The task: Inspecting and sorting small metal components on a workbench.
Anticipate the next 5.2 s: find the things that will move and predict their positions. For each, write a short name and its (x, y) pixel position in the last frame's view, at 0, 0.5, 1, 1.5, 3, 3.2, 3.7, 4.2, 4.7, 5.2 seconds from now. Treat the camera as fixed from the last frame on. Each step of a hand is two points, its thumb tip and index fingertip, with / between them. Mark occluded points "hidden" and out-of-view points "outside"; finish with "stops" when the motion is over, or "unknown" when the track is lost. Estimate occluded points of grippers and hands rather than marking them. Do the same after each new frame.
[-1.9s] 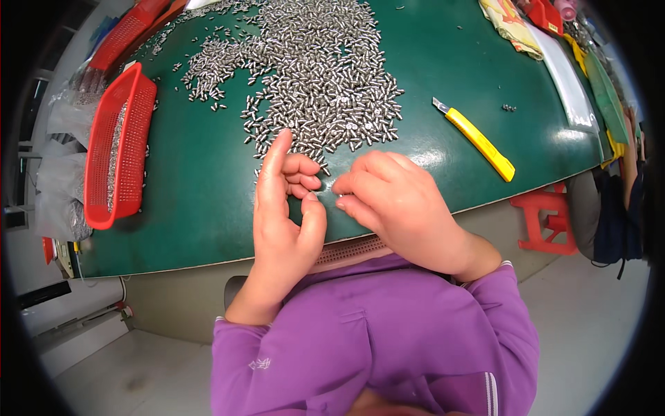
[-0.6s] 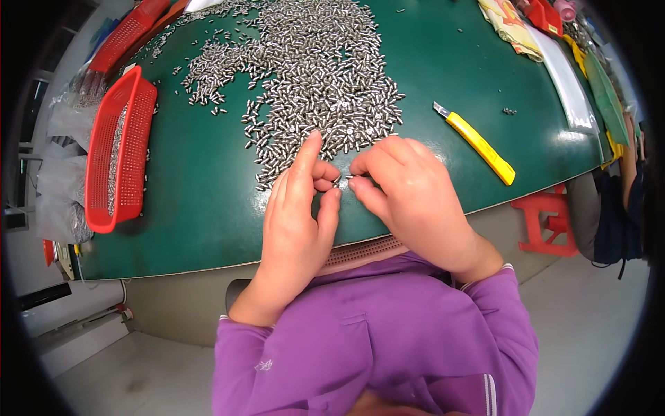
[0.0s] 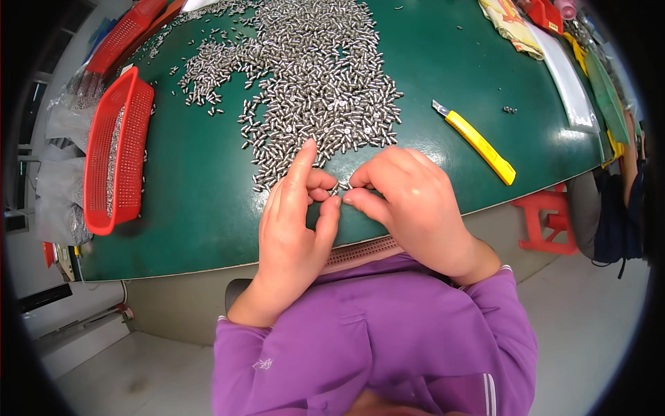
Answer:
left hand: (330, 200)/(310, 138) (325, 200)/(309, 143) (321, 192)/(297, 128) (334, 202)/(311, 133) (332, 197)/(310, 137) (331, 199)/(311, 139) (332, 201)/(315, 138) (331, 200)/(301, 126) (329, 203)/(303, 131) (299, 198)/(267, 133)
right hand: (361, 198)/(366, 184) (356, 200)/(356, 184) (357, 195)/(355, 182) (356, 196)/(355, 184) (354, 193)/(358, 183) (353, 196)/(358, 186) (352, 199)/(357, 189) (352, 199)/(355, 187) (356, 206)/(357, 186) (350, 229)/(340, 207)

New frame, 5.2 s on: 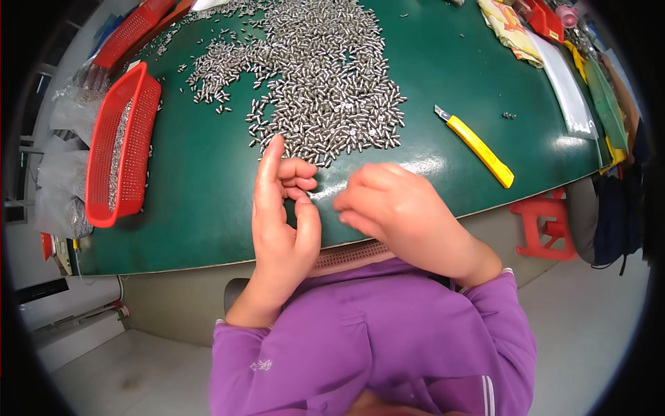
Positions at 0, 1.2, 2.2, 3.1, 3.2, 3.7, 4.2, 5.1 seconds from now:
bunch of small silver metal pins: hidden (346, 184) (341, 193) (345, 193) (344, 194) (343, 193) (344, 200) (351, 198)
left hand: (303, 197)/(276, 132) (333, 196)/(332, 138) (333, 202)/(331, 140) (322, 200)/(307, 132) (322, 200)/(305, 131) (338, 201)/(325, 136) (334, 206)/(330, 144) (335, 204)/(328, 141)
right hand: (353, 228)/(343, 206) (365, 193)/(363, 176) (364, 201)/(360, 187) (363, 194)/(361, 176) (363, 195)/(361, 177) (361, 198)/(361, 186) (359, 205)/(359, 195) (358, 205)/(354, 190)

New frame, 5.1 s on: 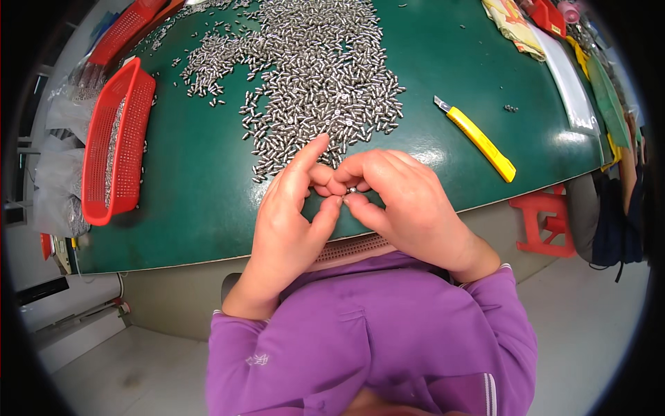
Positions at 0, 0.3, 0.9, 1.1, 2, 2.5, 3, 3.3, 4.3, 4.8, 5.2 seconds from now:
bunch of small silver metal pins: (348, 191) (344, 192) (344, 193) (344, 192) (360, 229) hidden hidden hidden hidden hidden hidden
bunch of small silver metal pins: hidden hidden hidden hidden hidden hidden (340, 183) (337, 185) (344, 190) (342, 195) (342, 197)
left hand: (331, 197)/(323, 133) (331, 197)/(319, 128) (333, 201)/(323, 132) (326, 201)/(320, 131) (320, 197)/(316, 128) (340, 223)/(343, 147) (331, 192)/(323, 129) (332, 192)/(326, 130) (327, 195)/(324, 136) (332, 201)/(333, 143) (330, 203)/(333, 146)
right hand: (355, 199)/(350, 183) (348, 199)/(338, 167) (350, 202)/(336, 152) (351, 204)/(337, 153) (366, 199)/(366, 187) (369, 223)/(363, 212) (357, 188)/(356, 173) (355, 197)/(356, 183) (361, 197)/(360, 181) (355, 199)/(359, 190) (355, 202)/(358, 191)

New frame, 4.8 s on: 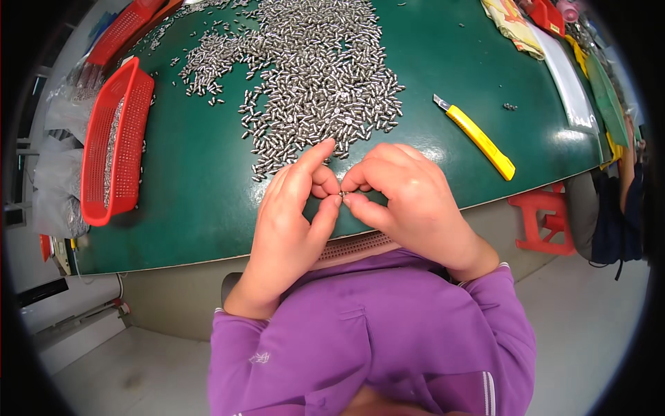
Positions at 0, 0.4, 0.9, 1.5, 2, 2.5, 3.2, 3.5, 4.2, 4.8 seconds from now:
left hand: (331, 200)/(332, 142) (329, 202)/(332, 144) (318, 200)/(323, 139) (315, 195)/(308, 128) (318, 190)/(319, 130) (323, 193)/(327, 133) (318, 189)/(316, 128) (320, 187)/(320, 134) (314, 194)/(313, 130) (327, 191)/(312, 128)
right hand: (354, 198)/(359, 189) (354, 200)/(358, 189) (346, 207)/(350, 187) (349, 208)/(349, 197) (359, 177)/(352, 163) (374, 200)/(378, 191) (351, 200)/(356, 194) (346, 185)/(349, 175) (354, 189)/(345, 169) (348, 187)/(349, 179)

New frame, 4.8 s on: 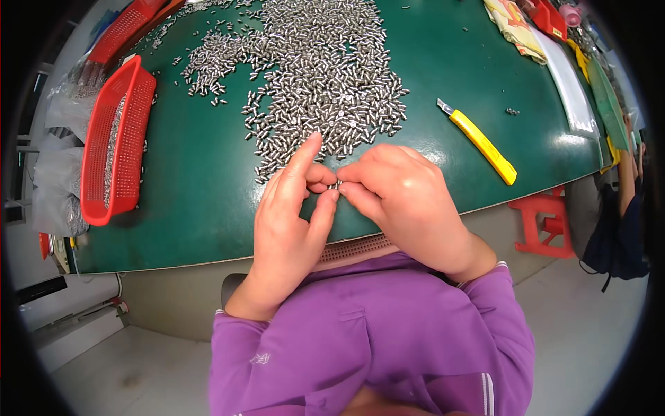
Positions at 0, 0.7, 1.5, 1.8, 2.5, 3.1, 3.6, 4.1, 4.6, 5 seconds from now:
bunch of small silver metal pins: hidden hidden hidden hidden (338, 162) (338, 183) stops
left hand: (329, 193)/(315, 131) (322, 202)/(311, 134) (319, 201)/(314, 134) (323, 201)/(322, 140) (324, 182)/(312, 116) (328, 194)/(323, 133) (324, 194)/(322, 133) (324, 194)/(322, 134) (326, 194)/(323, 138) (327, 192)/(328, 141)
right hand: (351, 190)/(352, 182) (348, 203)/(351, 186) (350, 190)/(349, 179) (347, 199)/(351, 186) (354, 172)/(352, 153) (357, 190)/(355, 178) (360, 190)/(361, 183) (361, 190)/(354, 178) (355, 192)/(358, 180) (354, 194)/(356, 182)

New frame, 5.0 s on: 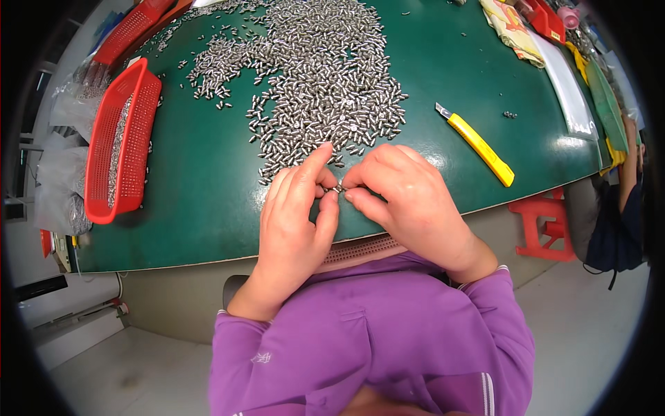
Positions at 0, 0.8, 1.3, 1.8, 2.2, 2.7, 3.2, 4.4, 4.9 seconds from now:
bunch of small silver metal pins: (337, 188) (337, 188) (334, 190) (333, 191) (334, 200) (335, 198) (335, 199) (337, 200) (331, 204)
left hand: (328, 194)/(330, 144) (322, 195)/(322, 142) (323, 194)/(321, 142) (326, 194)/(328, 142) (326, 206)/(326, 148) (320, 205)/(323, 147) (322, 210)/(325, 145) stops
right hand: (355, 196)/(357, 184) (353, 198)/(353, 184) (352, 208)/(350, 195) (352, 200)/(354, 190) (353, 208)/(352, 196) (351, 211)/(352, 194) (350, 206)/(354, 194) (349, 203)/(352, 192) (347, 206)/(351, 199)

